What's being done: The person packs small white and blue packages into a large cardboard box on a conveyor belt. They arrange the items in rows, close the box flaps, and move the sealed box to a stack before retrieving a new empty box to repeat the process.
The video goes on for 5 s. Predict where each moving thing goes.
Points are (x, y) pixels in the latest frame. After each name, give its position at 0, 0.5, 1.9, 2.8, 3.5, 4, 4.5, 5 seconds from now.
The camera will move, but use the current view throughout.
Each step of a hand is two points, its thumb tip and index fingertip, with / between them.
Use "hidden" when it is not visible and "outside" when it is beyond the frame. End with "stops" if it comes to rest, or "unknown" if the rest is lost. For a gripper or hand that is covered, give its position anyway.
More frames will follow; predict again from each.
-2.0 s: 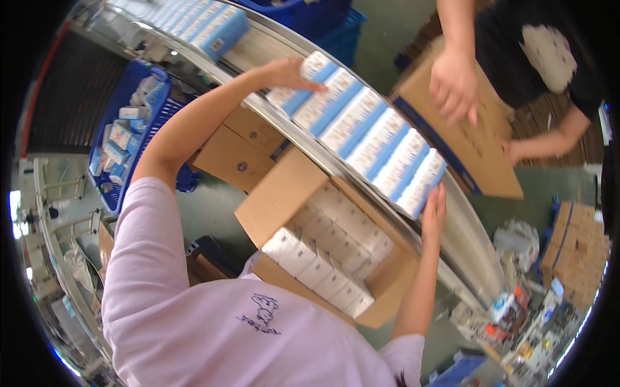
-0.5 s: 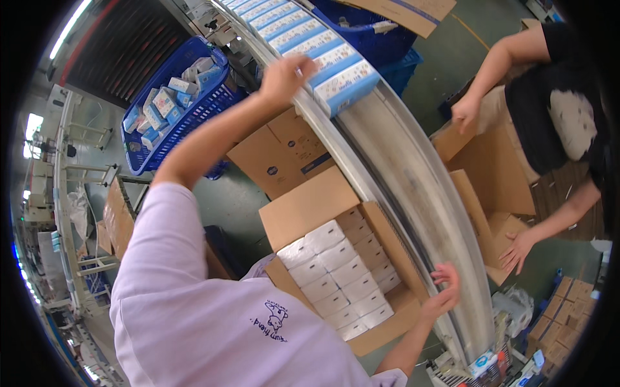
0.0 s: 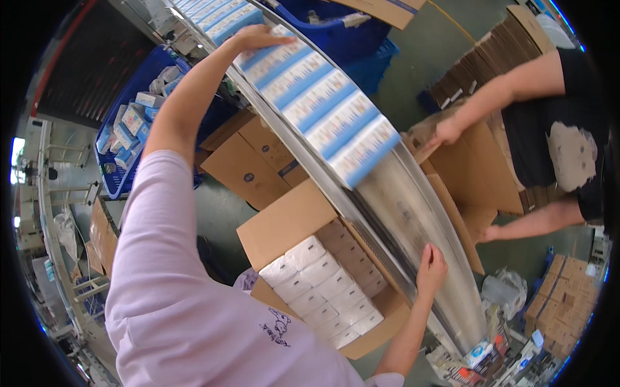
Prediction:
row of white and blue tissue packs: (315, 103) (430, 234) (363, 269) (372, 279) hidden hidden hidden hidden
brown cardboard box: (327, 273) (327, 273) (327, 273) (339, 280) (336, 287) (337, 324) (370, 372) (423, 381)
left hand: (296, 49)/(272, 41) (397, 204)/(386, 157) (339, 237)/(326, 193) (350, 277)/(379, 259) (314, 220)/(313, 210) (365, 316)/(357, 308) (416, 366)/(408, 354) (466, 372)/(459, 364)
right hand: (428, 247)/(430, 242) (448, 281)/(469, 282) (381, 291)/(408, 304) (349, 308)/(374, 298) (396, 323)/(396, 319) (360, 366)/(354, 354) outside outside

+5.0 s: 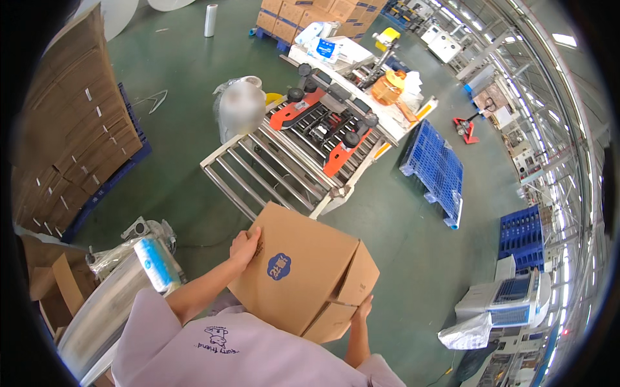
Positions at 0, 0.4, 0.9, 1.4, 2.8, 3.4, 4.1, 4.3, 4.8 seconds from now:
brown cardboard box: (302, 274) (295, 195) (298, 141) (318, 121) hidden hidden hidden hidden hidden
left hand: (257, 228)/(249, 237) (229, 202)/(239, 211) (278, 157)/(251, 156) (286, 175)/(280, 167) outside outside unknown
right hand: (373, 294)/(360, 293) (343, 147)/(341, 160) (294, 131)/(300, 117) (296, 141)/(298, 124) (282, 263)/(278, 257) (234, 349)/(232, 342) unknown

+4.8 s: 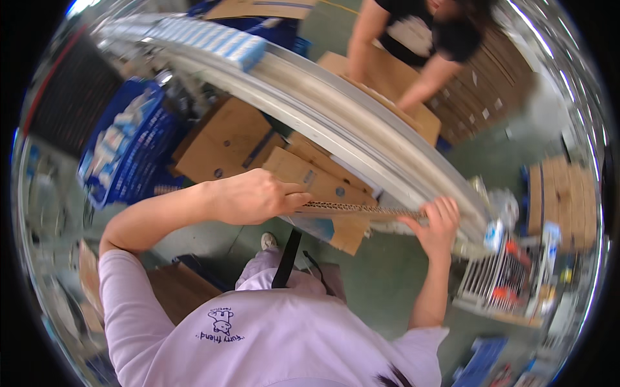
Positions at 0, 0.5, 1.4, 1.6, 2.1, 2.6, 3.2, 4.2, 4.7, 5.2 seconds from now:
brown cardboard box: (325, 208) (377, 207) (368, 177) (340, 178) (275, 159) (331, 176) (339, 195) (327, 194) (323, 188) (336, 192)
left hand: (288, 218)/(307, 200) (278, 169)/(287, 159) (372, 158)/(393, 141) (326, 207)/(343, 176) (237, 124)/(249, 140) (286, 154)/(292, 143) (277, 192)/(282, 175) (266, 205)/(270, 170) (278, 199)/(282, 177) (279, 197)/(286, 188)
right hand: (401, 222)/(423, 215) (411, 214)/(450, 220) (362, 214)/(375, 194) (376, 217)/(396, 208) (321, 207)/(329, 189) (348, 220)/(370, 206) (380, 239)/(389, 237) (361, 235)/(379, 223) (361, 220)/(375, 209) (368, 220)/(381, 210)

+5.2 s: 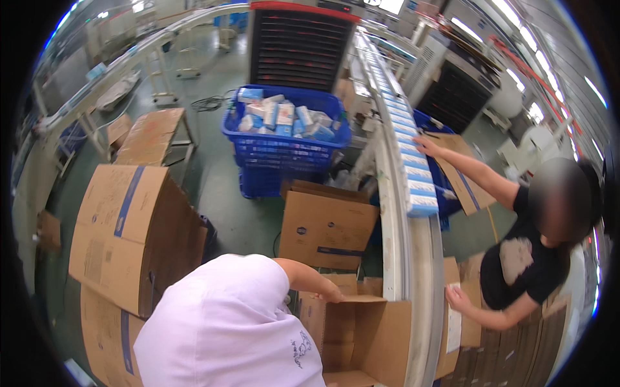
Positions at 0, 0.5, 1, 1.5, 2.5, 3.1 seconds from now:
brown cardboard box: (356, 343) (345, 336) (340, 336) stops
left hand: (319, 300)/(329, 300) (311, 294)/(312, 292) (310, 293)/(325, 279) (309, 293)/(329, 276) (305, 288)/(331, 270) (305, 286)/(318, 265)
right hand: (343, 373)/(358, 376) (333, 379)/(348, 382) (327, 380)/(346, 383) (328, 378)/(347, 382) stops

